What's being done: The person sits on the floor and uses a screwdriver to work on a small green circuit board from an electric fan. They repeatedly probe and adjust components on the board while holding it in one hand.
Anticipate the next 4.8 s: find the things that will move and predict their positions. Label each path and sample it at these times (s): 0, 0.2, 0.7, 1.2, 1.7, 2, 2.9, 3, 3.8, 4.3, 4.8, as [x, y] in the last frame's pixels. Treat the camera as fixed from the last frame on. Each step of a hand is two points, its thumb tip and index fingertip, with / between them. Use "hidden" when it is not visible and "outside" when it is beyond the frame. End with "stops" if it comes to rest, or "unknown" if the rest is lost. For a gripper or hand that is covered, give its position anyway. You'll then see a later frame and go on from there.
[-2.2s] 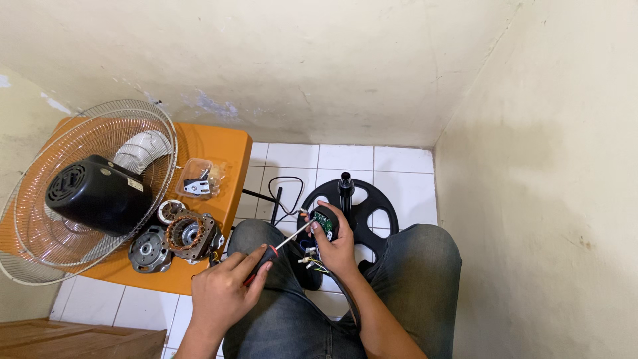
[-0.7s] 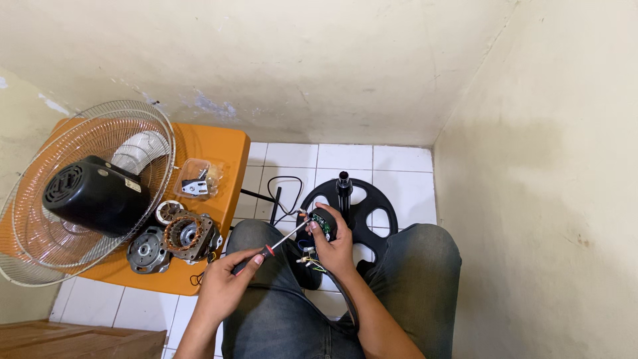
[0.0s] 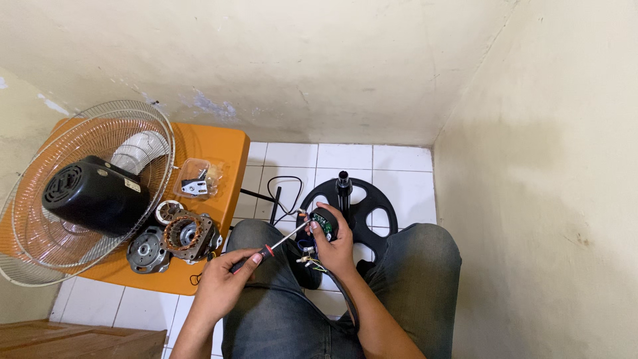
black and red screwdriver: [268, 250] [267, 250] [267, 251] [267, 237] [266, 239] [267, 235] stops
left hand: [258, 259]/[262, 254] [258, 260]/[261, 255] [260, 260]/[259, 250] [248, 258]/[238, 238] [247, 254]/[230, 243] [245, 247]/[242, 233] [254, 244]/[242, 226] [253, 248]/[239, 226] [248, 242]/[239, 222] [257, 242]/[248, 230] [256, 241]/[249, 228]

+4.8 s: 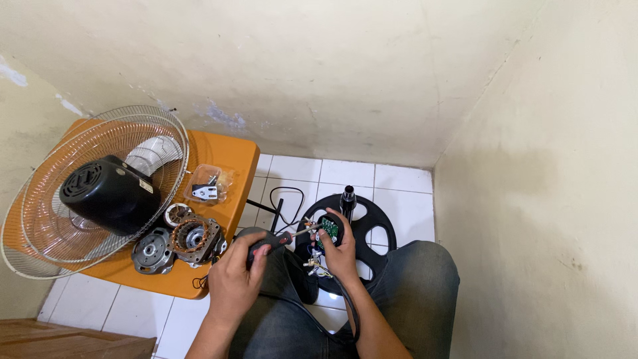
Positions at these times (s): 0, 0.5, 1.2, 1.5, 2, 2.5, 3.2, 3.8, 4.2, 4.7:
black and red screwdriver: [280, 240] [284, 240] [277, 243] [282, 243] [282, 244] [283, 249] [286, 250] [287, 247] [289, 246] [293, 243]
left hand: [267, 246]/[260, 234] [274, 253]/[267, 238] [270, 255]/[265, 241] [272, 259]/[269, 240] [269, 261]/[270, 244] [273, 251]/[271, 247] [278, 258]/[278, 251] [276, 263]/[283, 244] [287, 256]/[273, 240] [295, 250]/[286, 237]

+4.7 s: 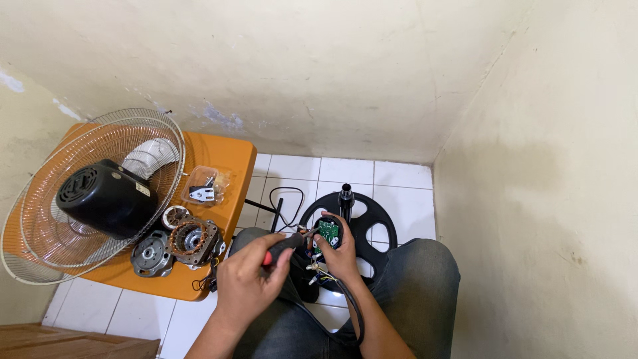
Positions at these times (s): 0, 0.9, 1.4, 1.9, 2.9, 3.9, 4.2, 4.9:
left hand: [291, 250]/[281, 237] [282, 248]/[272, 227] [286, 250]/[276, 228] [285, 249]/[281, 230] [279, 250]/[273, 226] [284, 251]/[266, 235] [282, 249]/[273, 239] [274, 255]/[262, 245]
right hand: [316, 235]/[322, 214] [335, 242]/[322, 214] [334, 243]/[320, 216] [335, 243]/[322, 214] [337, 241]/[326, 212] [336, 239]/[326, 211] [336, 240]/[325, 213] [330, 228]/[319, 215]

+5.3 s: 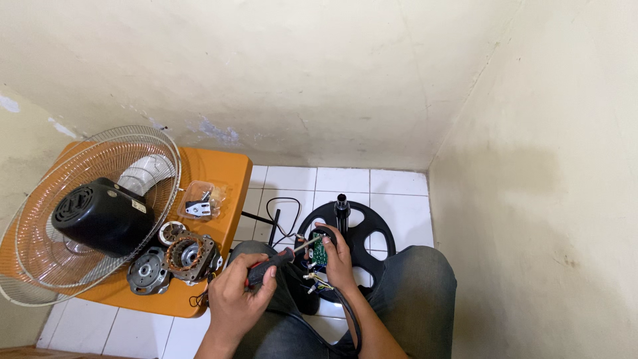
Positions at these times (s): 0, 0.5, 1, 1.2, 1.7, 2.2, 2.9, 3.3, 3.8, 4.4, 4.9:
black and red screwdriver: [282, 258] [283, 257] [279, 254] [279, 255] [263, 253] [255, 256] [257, 259] [266, 252] [269, 248] stops
green circuit board in black housing: [320, 249] [319, 248] [320, 246] [321, 246] [313, 248] [305, 252] [307, 252] [314, 243] stops
left hand: [273, 267]/[261, 259] [275, 269]/[263, 260] [267, 261]/[254, 255] [264, 264]/[255, 255] [244, 266]/[232, 249] [232, 264]/[228, 254] [238, 264]/[232, 255] [245, 262]/[241, 250] [253, 257]/[242, 246] [239, 259]/[233, 237] [244, 252]/[238, 242]
right hand: [323, 235]/[313, 224] [324, 234]/[314, 225] [323, 234]/[316, 222] [330, 235]/[319, 220] [325, 235]/[309, 220] [317, 241]/[304, 223] [320, 241]/[310, 222] [330, 232]/[315, 218] [334, 228]/[315, 220] [331, 231]/[316, 214] [330, 231]/[315, 215]

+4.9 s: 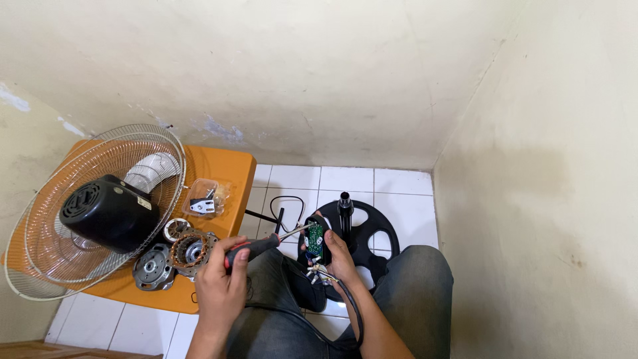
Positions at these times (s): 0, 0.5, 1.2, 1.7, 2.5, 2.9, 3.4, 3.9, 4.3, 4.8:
left hand: [245, 248]/[240, 238] [243, 249]/[236, 236] [247, 248]/[239, 236] [244, 252]/[233, 229] [247, 248]/[242, 237] [247, 245]/[241, 235] [247, 251]/[229, 229] [245, 248]/[237, 233] stops

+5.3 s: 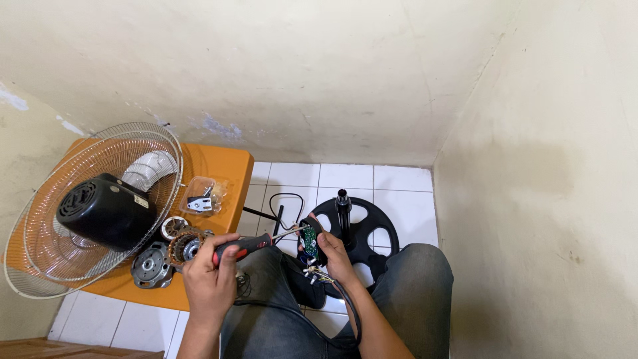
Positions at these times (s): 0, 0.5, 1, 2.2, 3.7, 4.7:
black and red screwdriver: [261, 241] [262, 243] [264, 244] [262, 242] [280, 253] [280, 254]
left hand: [236, 242]/[234, 233] [239, 246]/[232, 242] [244, 246]/[239, 239] [247, 247]/[238, 239] [270, 264]/[260, 253] [266, 266]/[257, 256]

